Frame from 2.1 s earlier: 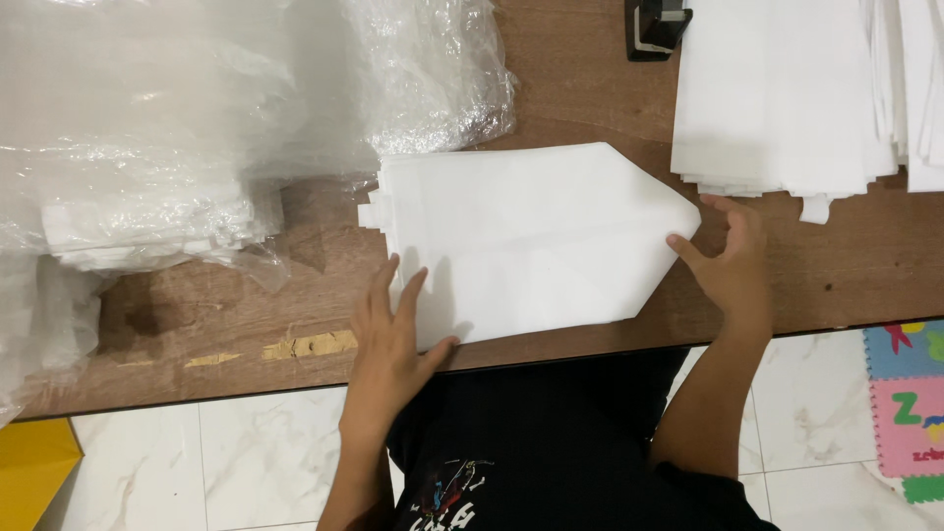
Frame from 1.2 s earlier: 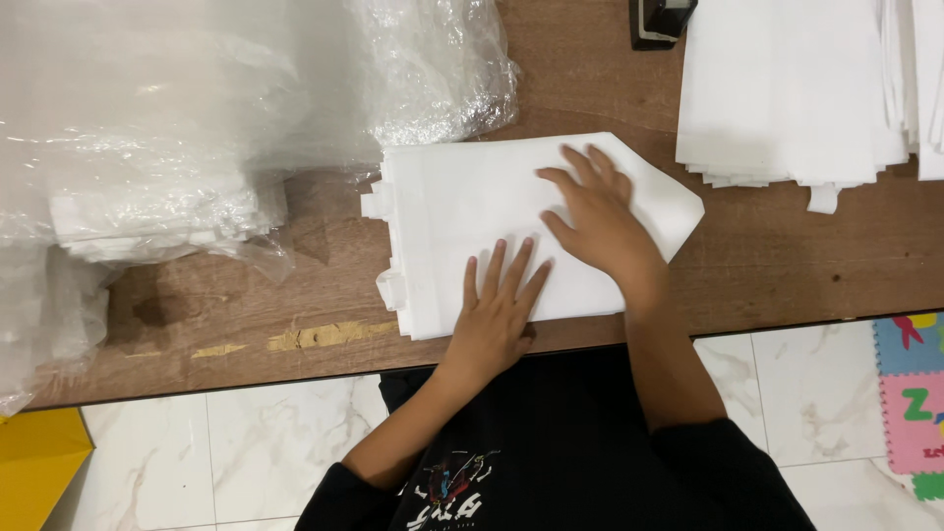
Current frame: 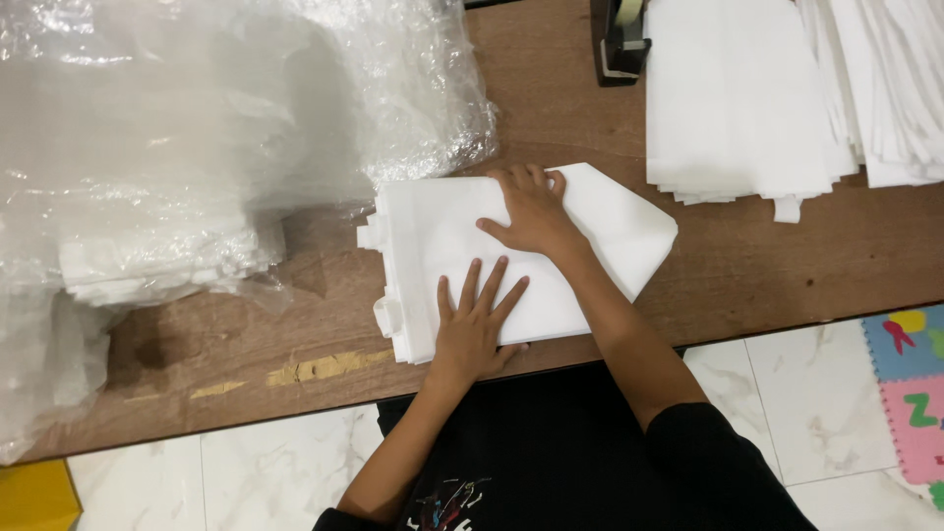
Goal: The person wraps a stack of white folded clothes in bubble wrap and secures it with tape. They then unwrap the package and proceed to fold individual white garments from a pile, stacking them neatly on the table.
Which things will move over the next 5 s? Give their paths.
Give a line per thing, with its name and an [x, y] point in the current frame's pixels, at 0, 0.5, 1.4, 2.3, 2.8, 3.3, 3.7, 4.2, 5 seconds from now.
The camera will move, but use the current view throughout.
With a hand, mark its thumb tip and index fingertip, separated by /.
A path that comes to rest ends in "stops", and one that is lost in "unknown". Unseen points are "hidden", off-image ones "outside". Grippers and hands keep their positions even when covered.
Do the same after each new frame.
white folded fabric bag: [735, 86] [735, 86] [752, 79] [791, 84] [853, 96] [844, 135] [802, 180] [823, 233] [546, 252]
left hand: [526, 348]/[528, 279] [528, 342]/[527, 274] [553, 338]/[550, 270] [558, 335]/[547, 266] [568, 334]/[544, 264] [680, 284]/[679, 202] [660, 230]/[690, 189] [613, 233]/[627, 223] [435, 294]/[432, 313]
right hand: [482, 224]/[491, 177] [642, 188]/[645, 149] [720, 164]/[722, 162] [880, 151]/[874, 155] outside [938, 218]/[925, 180] [932, 253]/[918, 209] [882, 220]/[845, 200] [675, 219]/[682, 196]

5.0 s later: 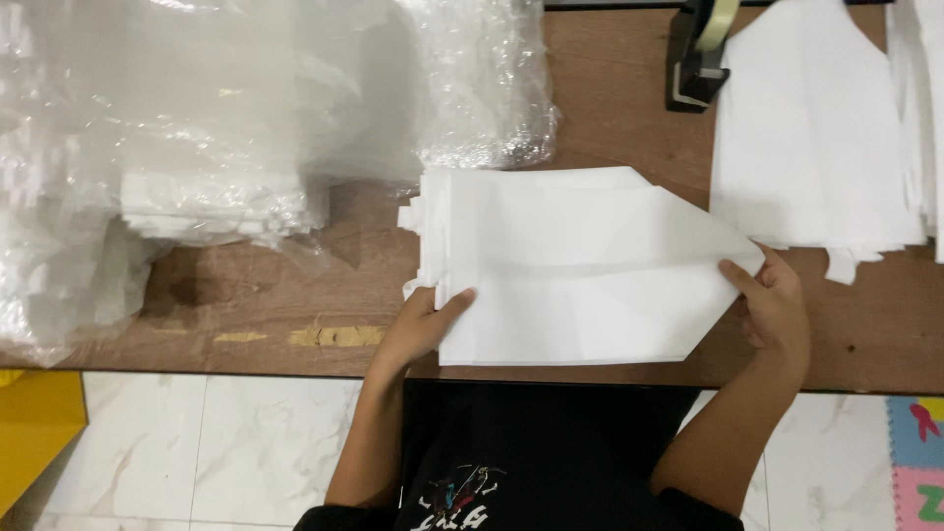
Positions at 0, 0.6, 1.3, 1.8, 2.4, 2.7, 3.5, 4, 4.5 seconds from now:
white folded fabric bag: [587, 268] [561, 260] stops
left hand: [471, 290]/[463, 308] [454, 286]/[429, 310] [471, 284]/[451, 252] [495, 259]/[478, 217] [530, 278]/[519, 219] [542, 262]/[524, 216] stops
right hand: [725, 261]/[736, 238] [720, 262]/[714, 242] [682, 258]/[707, 230] [592, 255]/[630, 213] [556, 248]/[584, 200] [558, 249]/[586, 200] [599, 237]/[636, 200] [714, 240]/[732, 204] [746, 254]/[749, 222]

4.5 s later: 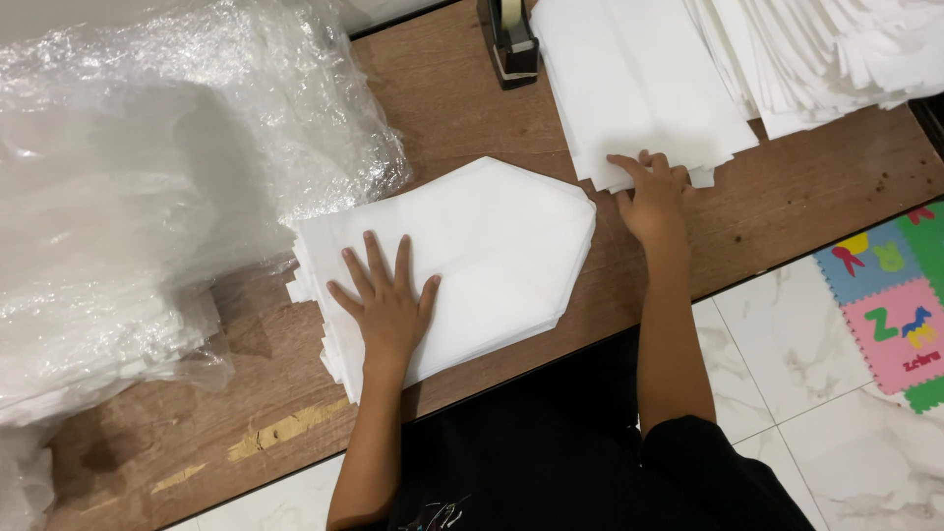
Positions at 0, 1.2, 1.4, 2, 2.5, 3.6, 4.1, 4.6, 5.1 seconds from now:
white folded fabric bag: [634, 71] [660, 101] [663, 112] [690, 132] [583, 190] [447, 273] [439, 279] stops
left hand: [438, 276]/[404, 240] [489, 273]/[472, 236] [607, 298]/[577, 222] [561, 231]/[586, 187] [428, 290]/[448, 275] [330, 346]/[300, 319] [499, 382]/[502, 315] [511, 350]/[519, 299] [524, 342]/[518, 289]
right hand: [622, 191]/[613, 161] [703, 166]/[692, 156] [701, 177]/[708, 166] [725, 167]/[731, 159] [730, 188]/[781, 130] [586, 221]/[582, 202] [548, 204]/[551, 170] [466, 195]/[458, 176] [455, 193]/[449, 178]

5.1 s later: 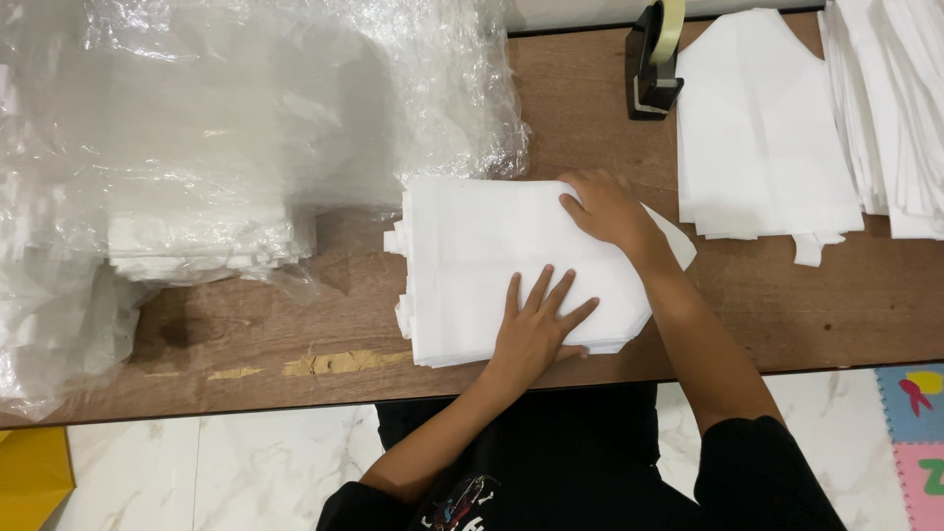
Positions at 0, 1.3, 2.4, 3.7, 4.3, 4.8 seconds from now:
left hand: [586, 353]/[596, 301] [481, 352]/[514, 307] [495, 366]/[498, 312] [481, 228]/[464, 188] [496, 237]/[481, 188] [677, 207]/[677, 180]
right hand: [563, 194]/[559, 180] [451, 195]/[445, 162] [483, 219]/[483, 181] [683, 192]/[712, 168] [677, 192]/[708, 177] [701, 186]/[722, 176]

